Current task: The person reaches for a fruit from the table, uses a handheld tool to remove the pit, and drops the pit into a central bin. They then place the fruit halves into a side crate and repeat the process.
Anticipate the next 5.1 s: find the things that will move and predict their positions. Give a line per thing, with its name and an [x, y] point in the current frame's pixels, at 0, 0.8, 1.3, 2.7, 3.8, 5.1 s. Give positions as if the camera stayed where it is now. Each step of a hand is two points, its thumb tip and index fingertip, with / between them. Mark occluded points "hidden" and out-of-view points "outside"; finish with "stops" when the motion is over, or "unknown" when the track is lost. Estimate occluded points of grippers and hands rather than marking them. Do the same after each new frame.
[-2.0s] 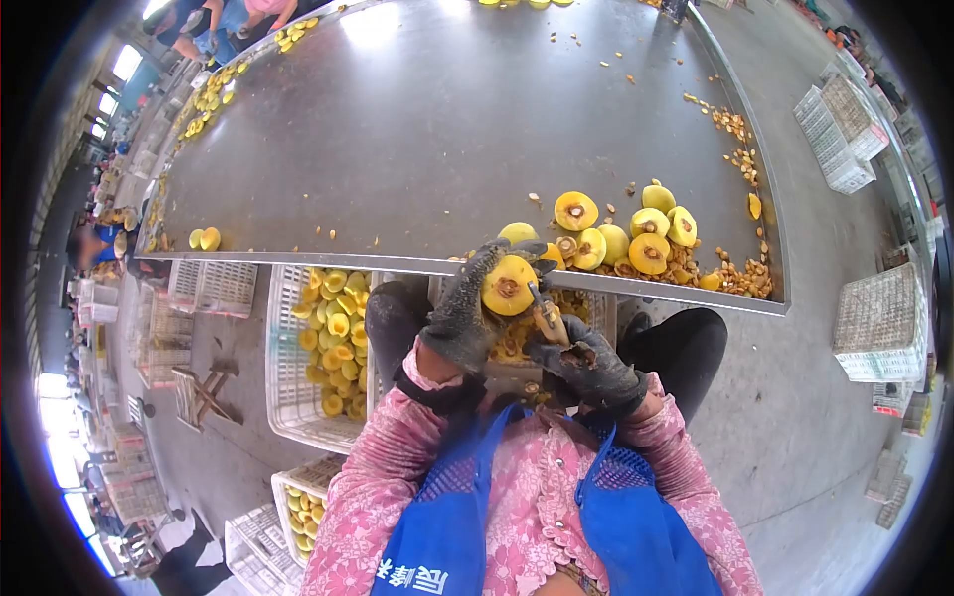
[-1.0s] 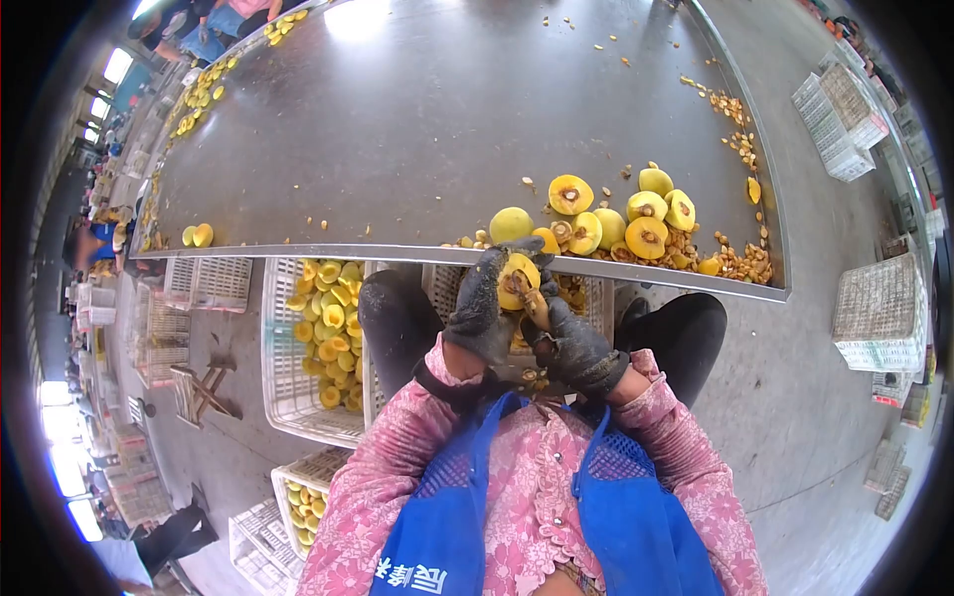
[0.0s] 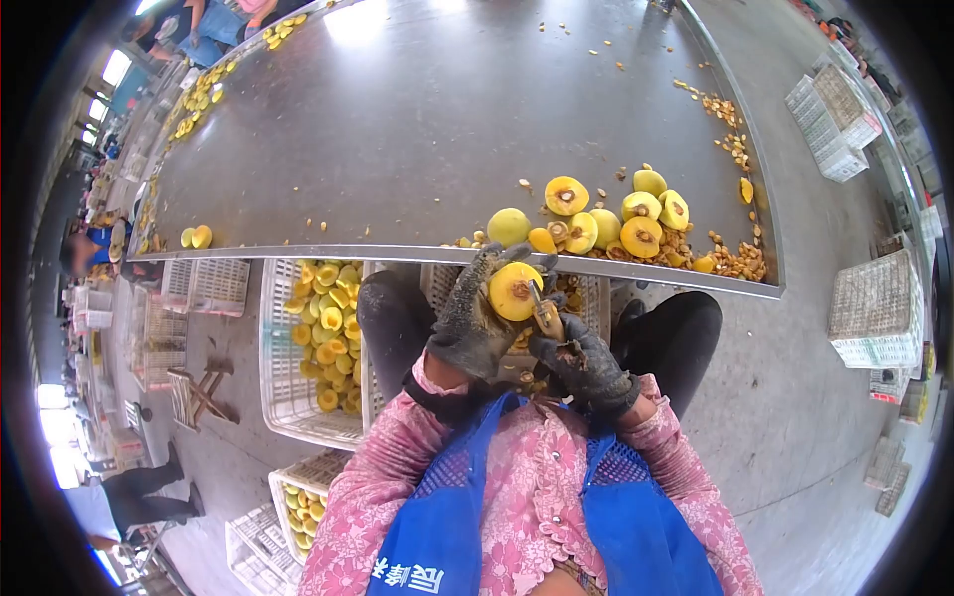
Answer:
wooden-handled pitting tool: [546, 313] [534, 315] [527, 315] [514, 318] [511, 318] [521, 324]
yellow peach half: [514, 291] [520, 297] [508, 300] [501, 302] [501, 303] [508, 312]
left hand: [537, 299]/[543, 257] [512, 275]/[527, 246] [522, 307]/[523, 270] [496, 301]/[498, 270] [507, 316]/[503, 283] [513, 324]/[515, 288]
right hand: [539, 350]/[536, 330] [521, 345]/[516, 333] [530, 348]/[527, 327] [509, 348]/[508, 342] [505, 352]/[508, 356] [515, 351]/[526, 361]

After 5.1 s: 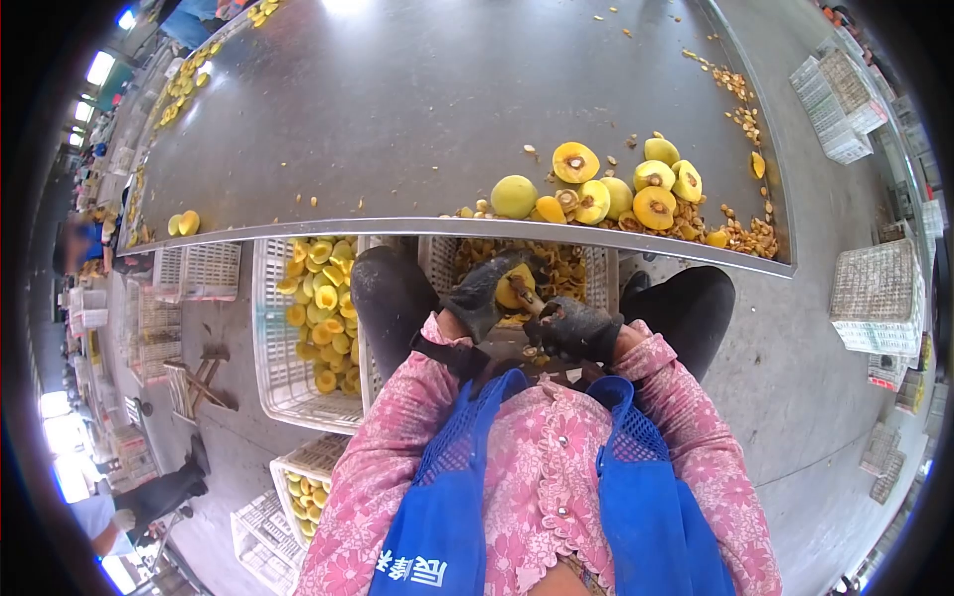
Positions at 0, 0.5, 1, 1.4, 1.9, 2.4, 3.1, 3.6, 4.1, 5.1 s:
wooden-handled pitting tool: [529, 299] [533, 304] [538, 303] [541, 302] [546, 300] [568, 278] [561, 282] [541, 291] [540, 291] [524, 302]
yellow peach half: [514, 286] [521, 285] [455, 283] hidden hidden hidden hidden hidden hidden hidden
greenish-yellow peach half: [513, 197] [513, 197] [513, 197] [513, 197] [510, 184] [532, 249] [544, 267] [538, 266] [540, 260] hidden
left hand: [519, 300]/[522, 261] [516, 268]/[523, 258] [458, 281]/[446, 247] [445, 197]/[441, 179] [517, 188]/[528, 175] [549, 265]/[554, 220] [551, 252]/[558, 217] [528, 243]/[552, 228] [534, 251]/[545, 224] [328, 233]/[314, 216]
right hand: [524, 329]/[535, 340] [533, 324]/[539, 319] [546, 306]/[554, 302] [536, 336]/[542, 327] [545, 326]/[540, 323] [558, 319]/[547, 310] [550, 318]/[552, 298] [539, 325]/[532, 303] [537, 325]/[527, 339] [526, 333]/[513, 333]

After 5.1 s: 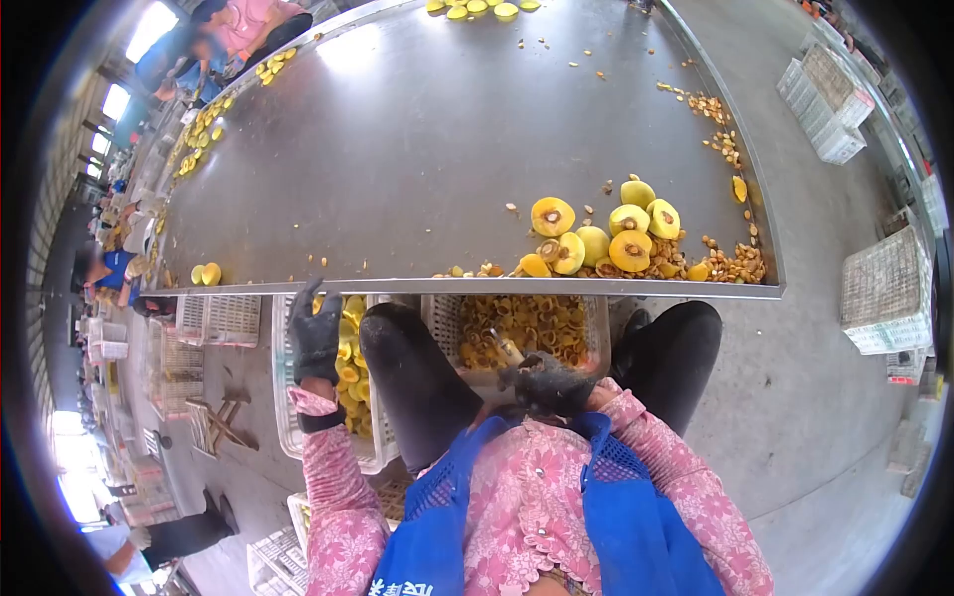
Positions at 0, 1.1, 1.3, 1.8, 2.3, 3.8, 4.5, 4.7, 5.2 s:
wooden-handled pitting tool: [508, 350] [538, 331] [538, 333] [537, 337] [535, 337] [512, 337] [526, 325] [525, 341] [524, 371]
orange-yellow peach half: [553, 216] [506, 305] [500, 313] [502, 328] [508, 333] [510, 318] [486, 321] hidden hidden
left hand: [334, 293]/[322, 278] [524, 319]/[521, 276] [525, 328]/[526, 290] [525, 330]/[534, 294] [519, 327]/[529, 289] [500, 317]/[513, 285] [459, 299]/[478, 277] [346, 303]/[345, 289] [568, 246]/[585, 217]
right hand: [510, 378]/[501, 379] [530, 365]/[521, 352] [527, 370]/[520, 356] [524, 367]/[524, 349] [527, 370]/[524, 344] [525, 350]/[540, 391] [532, 344]/[511, 372] [518, 365]/[516, 363] [530, 389]/[526, 370]

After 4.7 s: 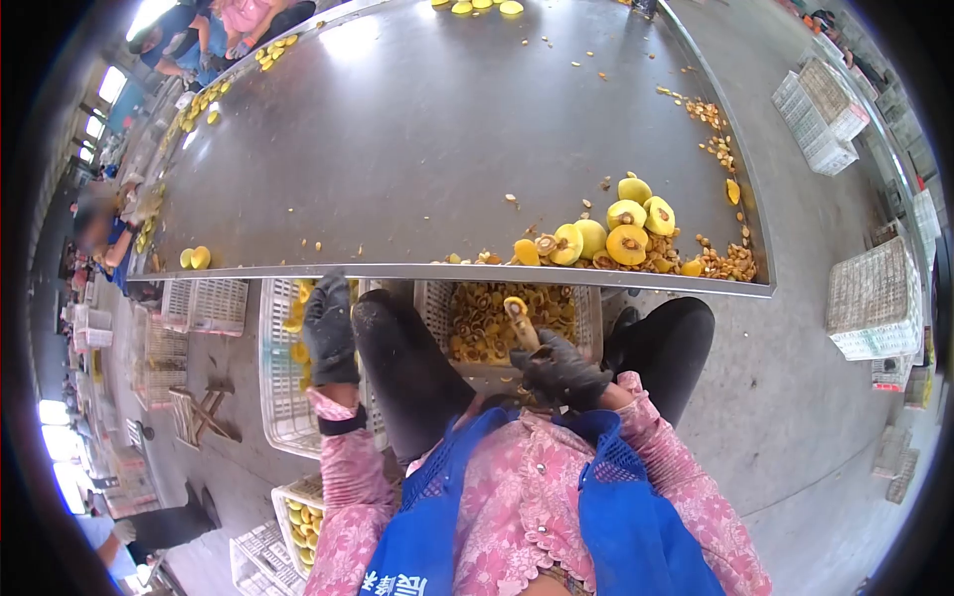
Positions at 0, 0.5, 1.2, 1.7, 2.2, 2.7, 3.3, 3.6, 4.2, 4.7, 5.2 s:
wooden-handled pitting tool: [523, 328] [518, 362] [569, 315] [563, 308] [537, 320] [530, 329] [520, 338] [507, 326] [544, 324] [565, 319] [587, 313]
pale yellow peach half: [566, 244] [572, 243] [515, 258] [525, 287] [506, 305] [513, 313] [510, 317] [506, 304] hidden hidden hidden
left hand: [343, 286]/[342, 271] [569, 236]/[587, 209] [506, 243]/[532, 236] [520, 289]/[532, 266] [524, 295]/[527, 261] [501, 298]/[514, 279] [514, 309]/[523, 287] [498, 288]/[512, 268] [371, 273]/[358, 252] [589, 248]/[616, 232] [593, 262]/[636, 240]
right hand: [516, 352]/[514, 351] [524, 379]/[519, 361] [556, 349]/[554, 342] [544, 338]/[537, 321] [532, 357]/[532, 342] [530, 359]/[538, 340] [518, 373]/[514, 366] [516, 350]/[502, 377] [538, 340]/[533, 363] [560, 331]/[556, 350] [580, 328]/[572, 348]

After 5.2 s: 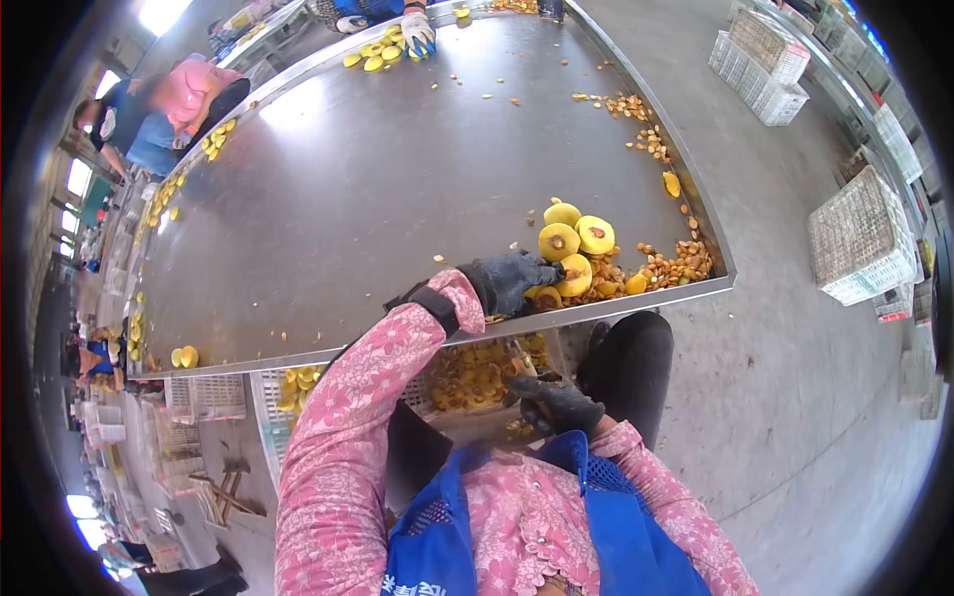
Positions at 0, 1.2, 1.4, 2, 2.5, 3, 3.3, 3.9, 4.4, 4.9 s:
wooden-handled pitting tool: [523, 362] [501, 358] [499, 364] [500, 348] [489, 384] [491, 386] [486, 392] [471, 390] [495, 386] [494, 380]
greenish-yellow peach half: [532, 288] [472, 351] [475, 354] [472, 372] [467, 369] [475, 375] [480, 377] [478, 368] [473, 369] hidden
left hand: [527, 305]/[566, 272] [493, 363]/[488, 319] [490, 361]/[492, 322] [482, 384]/[481, 340] [482, 372]/[479, 332] [486, 384]/[479, 339] [491, 402]/[489, 355] [459, 361]/[468, 337] [487, 368]/[472, 332] [302, 368]/[285, 357]
right hand: [516, 380]/[516, 397] [505, 393]/[501, 372] [508, 393]/[505, 370] [485, 371]/[487, 347] [486, 417]/[490, 405] [484, 411]/[484, 401] [487, 415]/[488, 406] [476, 411]/[476, 424] [506, 399]/[495, 433] [496, 403]/[494, 423]

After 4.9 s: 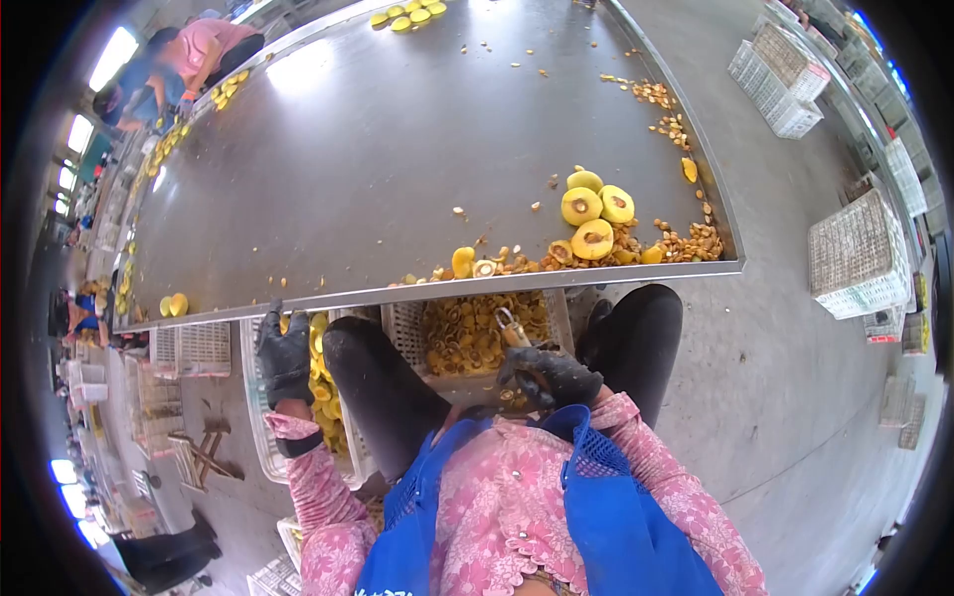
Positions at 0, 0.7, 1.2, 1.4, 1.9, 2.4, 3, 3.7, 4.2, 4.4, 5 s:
wooden-handled pitting tool: [513, 332] [549, 317] [530, 301] [514, 314] [503, 323] [507, 328] [503, 343] [497, 345] [481, 336] [479, 333] [490, 332]
yellow peach half: [581, 206] [568, 212] [500, 285] [487, 303] [482, 310] [490, 315] [497, 319] [486, 315] [486, 308] [483, 307] [320, 331]
left hand: [304, 311]/[286, 299] [568, 216]/[571, 194] [506, 301]/[513, 262] [501, 316]/[503, 274] [487, 311]/[487, 272] [466, 292]/[493, 273] [485, 315]/[491, 299] [475, 298]/[490, 284] [453, 284]/[482, 267] [452, 285]/[481, 268] [306, 317]/[311, 298]
right hand: [514, 357]/[509, 378] [548, 338]/[545, 355] [524, 331]/[509, 337] [508, 341]/[498, 342] [492, 348]/[493, 343] [493, 363]/[495, 346] [507, 378]/[497, 354] [495, 373]/[489, 364] [486, 361]/[480, 383] [491, 357]/[481, 381] [484, 360]/[483, 361]

